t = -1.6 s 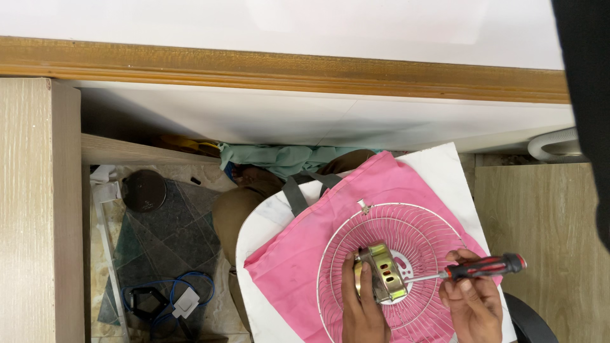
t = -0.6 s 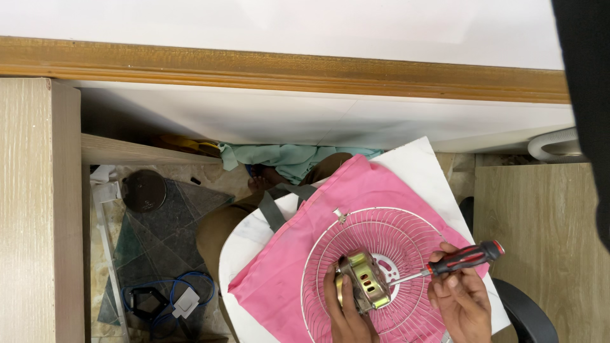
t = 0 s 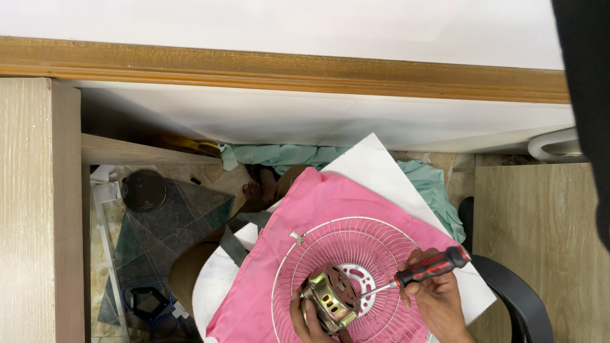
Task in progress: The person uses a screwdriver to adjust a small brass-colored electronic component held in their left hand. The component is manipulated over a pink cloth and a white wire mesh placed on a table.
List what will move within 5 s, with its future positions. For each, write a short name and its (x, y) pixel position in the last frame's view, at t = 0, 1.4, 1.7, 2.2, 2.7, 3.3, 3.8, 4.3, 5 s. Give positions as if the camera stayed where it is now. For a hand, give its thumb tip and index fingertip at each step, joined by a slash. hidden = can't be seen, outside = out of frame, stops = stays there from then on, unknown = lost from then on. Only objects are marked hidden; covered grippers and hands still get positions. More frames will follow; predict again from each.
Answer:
brass-colored fan motor: (330, 299) (348, 284) (361, 281) (383, 276) (383, 270) (366, 276) (348, 282) (342, 283) (349, 278)
red and black screwdriver: (417, 272) (434, 270) (451, 276) (474, 281) (472, 276) (452, 268) (437, 267) (426, 266) (437, 263)
left hand: (335, 307)/(305, 302) (345, 301)/(327, 281) (352, 301)/(340, 274) (370, 296)/(367, 264) (371, 293)/(366, 259) (359, 300)/(348, 267) (343, 303)/(327, 275) (342, 297)/(321, 280) (345, 299)/(325, 275)
right hand: (410, 283)/(410, 260) (430, 279)/(426, 257) (439, 280)/(446, 272) (471, 290)/(470, 276) (467, 283)/(465, 261) (446, 275)/(448, 255) (432, 278)/(429, 254) (422, 275)/(424, 257) (435, 273)/(434, 251)

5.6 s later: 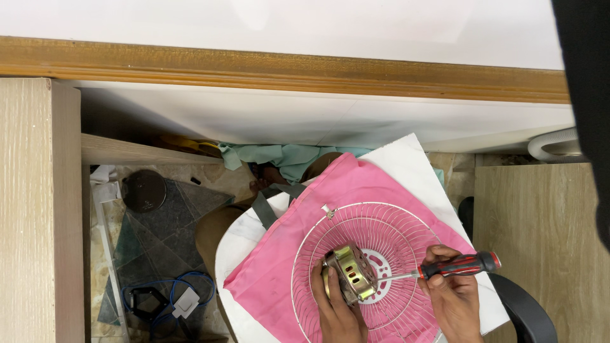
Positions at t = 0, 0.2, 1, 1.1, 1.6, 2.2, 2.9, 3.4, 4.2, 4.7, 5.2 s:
red and black screwdriver: (440, 269) (438, 260) (434, 261) (433, 260) (437, 267) (433, 259) (436, 266) (432, 257) (434, 262) (434, 263) (436, 267)
right hand: (434, 275)/(436, 252) (434, 268)/(436, 245) (430, 269)/(432, 246) (428, 269)/(430, 247) (427, 270)/(430, 245) (430, 271)/(432, 248) (429, 272)/(432, 246) (431, 266)/(429, 240) (427, 270)/(432, 256) (431, 269)/(433, 251) (430, 268)/(434, 258)

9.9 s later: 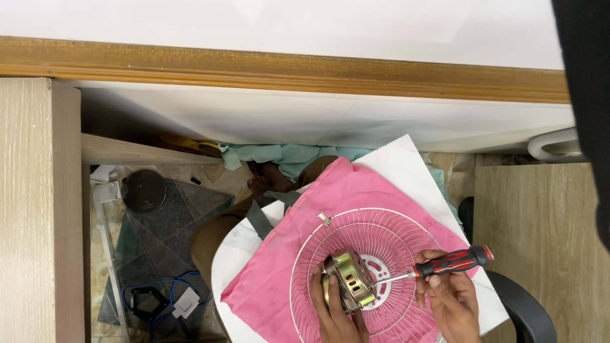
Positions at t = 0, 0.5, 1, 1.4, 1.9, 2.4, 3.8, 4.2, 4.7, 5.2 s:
brass-colored fan motor: (349, 281) (346, 272) (360, 279) (359, 275) (360, 277) (359, 275) (361, 275) (367, 284) (364, 275) (370, 285)
red and black screwdriver: (436, 267) (439, 264) (441, 273) (439, 267) (442, 270) (441, 268) (439, 260) (450, 275) (447, 263) (454, 275)
left hand: (354, 296)/(329, 275) (355, 294)/(322, 262) (363, 307)/(342, 273) (358, 302)/(342, 270) (358, 305)/(343, 273) (355, 302)/(341, 269) (364, 298)/(346, 265) (365, 313)/(353, 277) (370, 301)/(341, 270) (368, 312)/(360, 277)
right hand: (434, 279)/(430, 257) (450, 265)/(440, 250) (453, 272)/(442, 258) (448, 265)/(438, 255) (451, 268)/(440, 256) (449, 266)/(439, 256) (447, 269)/(441, 246) (461, 281)/(450, 258) (460, 268)/(449, 250) (467, 282)/(454, 262)

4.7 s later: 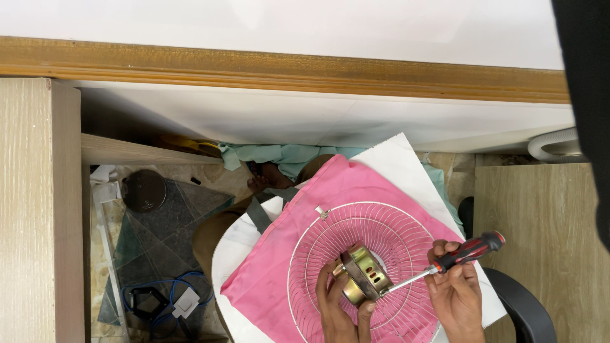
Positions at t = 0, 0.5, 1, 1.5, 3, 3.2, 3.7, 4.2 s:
brass-colored fan motor: (363, 274) (370, 285) (362, 276) (362, 280) (347, 285) (355, 283) (363, 283) (367, 282)
red and black screwdriver: (446, 263) (453, 274) (441, 261) (458, 273) (441, 293) (445, 295) (471, 280) (454, 272)
left hand: (369, 300)/(341, 270) (367, 312)/(360, 277) (359, 301)/(345, 266) (365, 306)/(348, 274) (376, 300)/(325, 290) (384, 301)/(336, 283) (363, 304)/(351, 270) (371, 307)/(353, 271)
right hand: (458, 268)/(448, 250) (466, 282)/(453, 261) (452, 268)/(443, 247) (464, 281)/(457, 260) (427, 300)/(438, 275) (433, 304)/(445, 279) (486, 289)/(472, 272) (467, 273)/(453, 258)

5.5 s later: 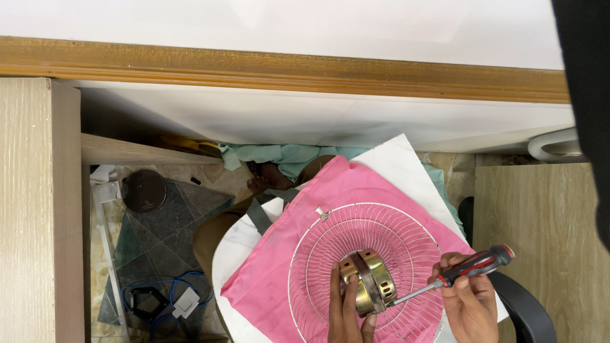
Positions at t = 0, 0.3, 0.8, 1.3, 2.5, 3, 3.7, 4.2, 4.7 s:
red and black screwdriver: (455, 274) (451, 275) (449, 275) (456, 277) (460, 281) (462, 283) stops
right hand: (463, 278)/(454, 263) (453, 279)/(450, 264) (451, 283)/(449, 260) (470, 285)/(450, 262) (464, 292)/(461, 262) (462, 292)/(460, 264) (465, 291)/(452, 260) (470, 301)/(459, 279) (459, 299)/(455, 279)

